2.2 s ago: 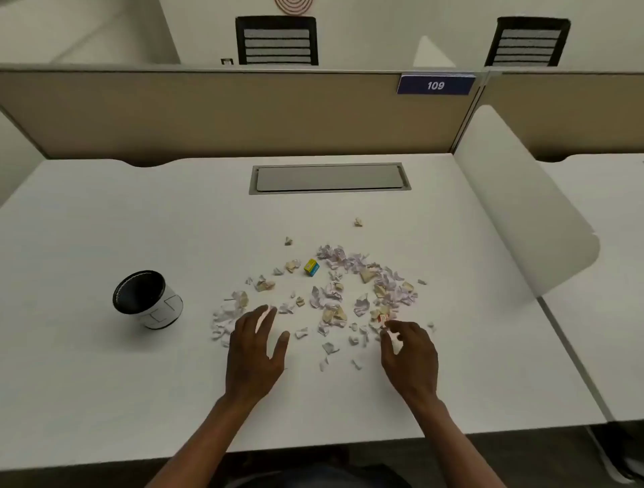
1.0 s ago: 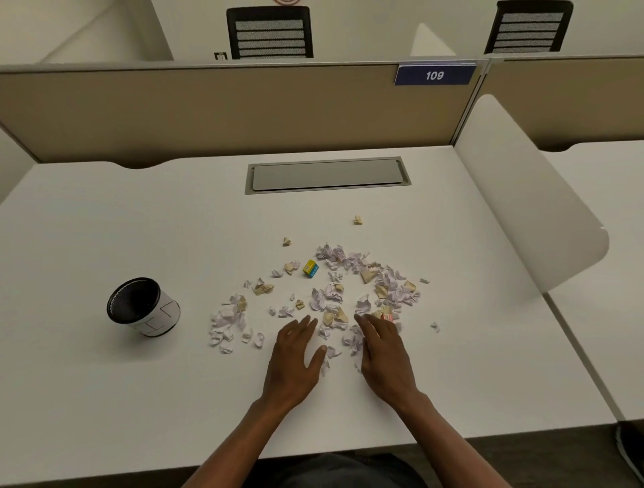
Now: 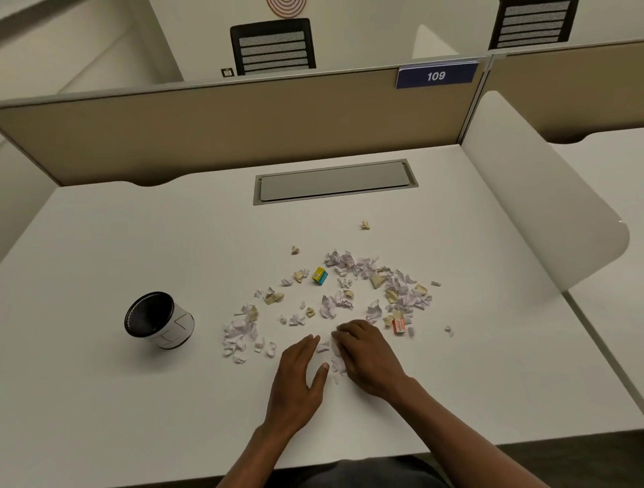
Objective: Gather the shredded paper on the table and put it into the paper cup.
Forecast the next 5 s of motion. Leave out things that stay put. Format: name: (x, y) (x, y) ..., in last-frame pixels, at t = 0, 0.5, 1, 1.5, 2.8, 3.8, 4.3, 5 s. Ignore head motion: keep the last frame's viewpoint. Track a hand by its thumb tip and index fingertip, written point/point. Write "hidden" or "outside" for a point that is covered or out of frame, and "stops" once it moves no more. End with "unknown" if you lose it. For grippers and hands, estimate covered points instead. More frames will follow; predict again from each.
bunch of paper scraps: (335, 352) (346, 350) (354, 342) (348, 347) (145, 292) (74, 322) stops
bunch of paper scraps: (245, 334) (245, 334) (245, 334) (245, 334) (245, 334) (245, 334) (239, 338) (232, 346)
left hand: (327, 364)/(316, 333) (334, 368)/(320, 328) (349, 366)/(343, 311) (352, 355)/(347, 341) (173, 302)/(168, 289) (183, 326)/(182, 315) (245, 354)/(232, 324) (243, 371)/(224, 320)
right hand: (338, 345)/(332, 330) (355, 365)/(358, 331) (358, 363)/(363, 313) (350, 349)/(346, 344) (174, 303)/(176, 293) (212, 282)/(204, 282) (257, 319)/(249, 316) (252, 334)/(243, 317)

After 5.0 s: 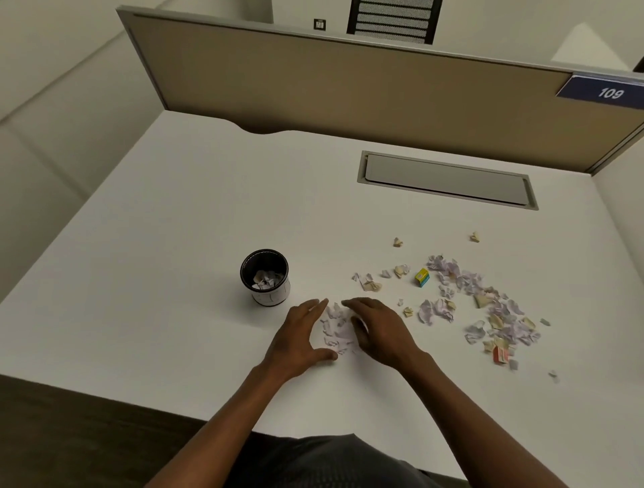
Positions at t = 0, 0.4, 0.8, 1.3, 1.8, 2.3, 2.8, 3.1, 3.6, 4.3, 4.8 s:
bunch of paper scraps: (338, 328) (344, 328) (348, 327) (346, 312) (309, 258) (272, 264) (270, 273) (269, 279) stops
bunch of paper scraps: hidden hidden hidden hidden hidden hidden hidden hidden (376, 309) (378, 314) (389, 305)
left hand: (338, 353)/(324, 297) (338, 352)/(332, 296) (340, 335)/(344, 319) (345, 321)/(347, 307) (309, 266)/(310, 251) (267, 266)/(273, 257) (263, 268)/(263, 254) (330, 281)/(331, 265) (357, 301)/(354, 269) (371, 311)/(370, 285) (370, 304)/(366, 275)
right hand: (355, 321)/(345, 300) (349, 353)/(359, 299) (349, 336)/(350, 320) (341, 321)/(343, 312) (306, 268)/(307, 259) (281, 268)/(271, 253) (280, 268)/(267, 256) (356, 297)/(357, 281) (405, 326)/(412, 299) (384, 298)/(382, 275) (428, 302)/(424, 283)

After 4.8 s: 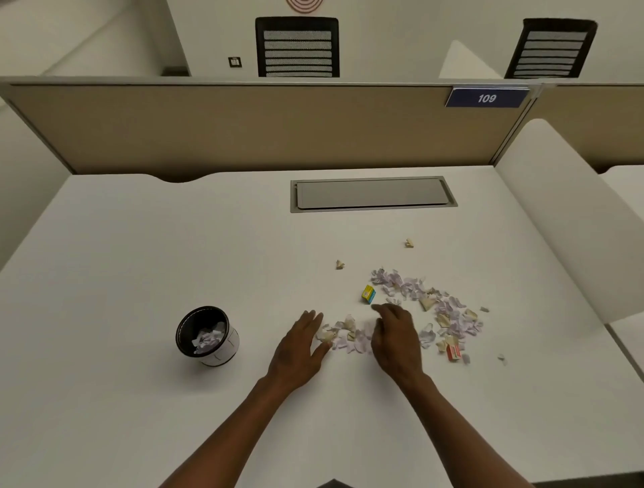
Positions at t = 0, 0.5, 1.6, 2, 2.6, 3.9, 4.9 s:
bunch of paper scraps: (347, 335) (354, 342) (354, 339) (342, 326) (273, 300) (195, 345) (195, 345)
left hand: (328, 339)/(320, 309) (339, 347)/(328, 314) (347, 343)/(348, 340) (342, 333)/(340, 319) (264, 306)/(261, 297) (201, 333)/(202, 314) (305, 378)/(289, 340)
right hand: (382, 324)/(376, 306) (385, 343)/(384, 321) (352, 344)/(354, 331) (344, 337)/(342, 326) (268, 313)/(267, 299) (249, 310)/(241, 301) (273, 303)/(272, 303)

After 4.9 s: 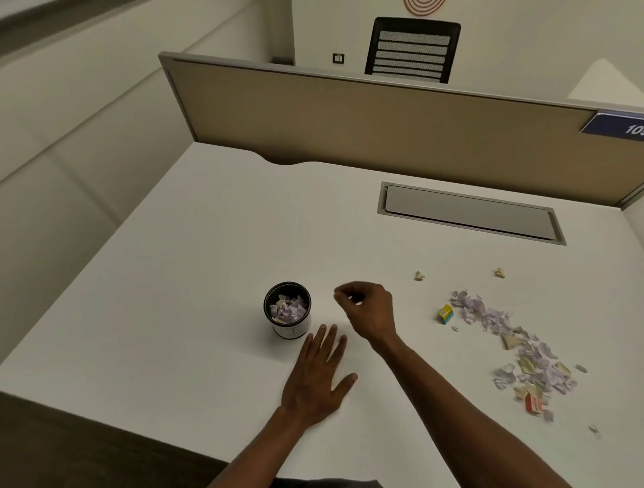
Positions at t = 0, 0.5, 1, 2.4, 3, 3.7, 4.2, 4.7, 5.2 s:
bunch of paper scraps: (481, 312) (481, 312) (481, 312) (455, 297) (456, 313) (462, 317) (458, 323) (457, 320) (443, 315)
small yellow and blue box: (445, 314) (445, 314) (445, 314) (445, 314) (445, 314) (460, 306) (455, 315) (452, 318) (438, 318)
left hand: (352, 373)/(342, 333) (328, 369)/(316, 338) (364, 323)/(357, 296) (417, 291)/(416, 277) (426, 326)/(420, 292) (447, 345)/(436, 296) (446, 344)/(448, 297) (448, 330)/(455, 314) (444, 326)/(445, 310)
right hand: (337, 294)/(335, 293) (291, 295)/(287, 297) (420, 327)/(416, 320) (455, 297)/(447, 280) (474, 320)/(468, 305) (473, 314)/(474, 296) (456, 344)/(464, 309) (452, 327)/(450, 313) (445, 325)/(445, 316)

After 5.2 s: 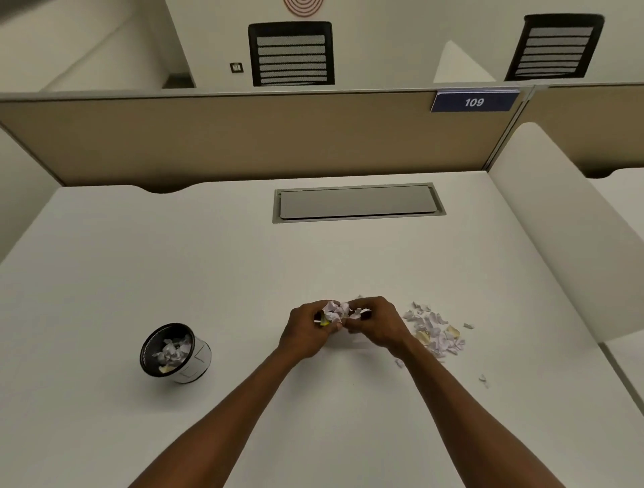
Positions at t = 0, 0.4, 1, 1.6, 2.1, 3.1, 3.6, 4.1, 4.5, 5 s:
bunch of paper scraps: (338, 312) (298, 308) (153, 350) (122, 372) (129, 371) (144, 370) stops
bunch of paper scraps: hidden hidden (362, 402) (362, 402) (362, 402) (362, 402) (362, 402) (362, 402) (392, 386) (366, 381)
small yellow and blue box: (324, 322) (285, 322) (136, 366) (132, 384) stops
small red and white box: hidden hidden (369, 430) (369, 430) (369, 430) (369, 430) (369, 430) (390, 416) (405, 407) (391, 404)
left hand: (340, 323)/(340, 306) (303, 320)/(302, 299) (166, 362)/(165, 339) (153, 393)/(128, 354) (177, 391)/(145, 343) (318, 339)/(321, 309) (337, 353)/(342, 322) (332, 359)/(333, 328) (347, 357)/(349, 325) (354, 365)/(357, 333)
right hand: (341, 322)/(342, 312) (304, 317)/(304, 308) (169, 357)/(171, 340) (145, 380)/(132, 352) (178, 362)/(180, 331) (382, 351)/(379, 323) (379, 365)/(374, 330) (398, 379)/(418, 354) (394, 373)/(415, 348) (368, 361)/(375, 333)

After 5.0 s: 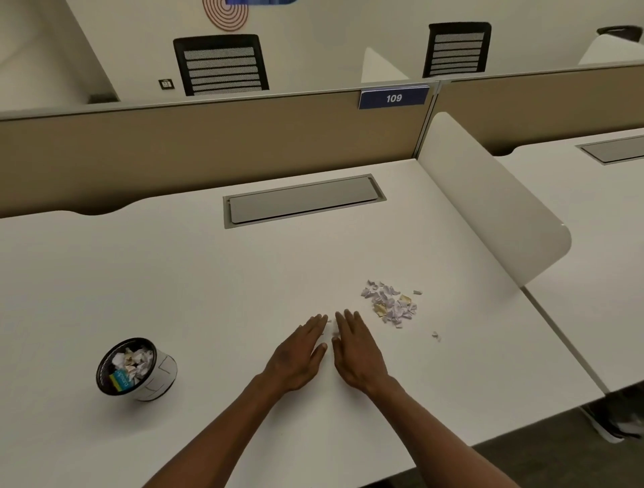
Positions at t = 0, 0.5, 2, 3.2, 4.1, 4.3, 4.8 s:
bunch of paper scraps: (332, 328) (336, 334) (294, 307) (132, 365) (76, 391) stops
small red and white box: (354, 340) (345, 342) (300, 319) hidden (92, 384) stops
left hand: (324, 341)/(324, 313) (322, 349)/(314, 304) (293, 309)/(293, 299) (135, 392)/(108, 354) (225, 373)/(202, 338) (259, 376)/(243, 340) (309, 364)/(297, 336)
right hand: (336, 335)/(340, 311) (336, 356)/(351, 313) (296, 307)/(295, 303) (121, 378)/(106, 345) (241, 352)/(249, 314) (289, 342)/(303, 309) (365, 361)/(390, 334)

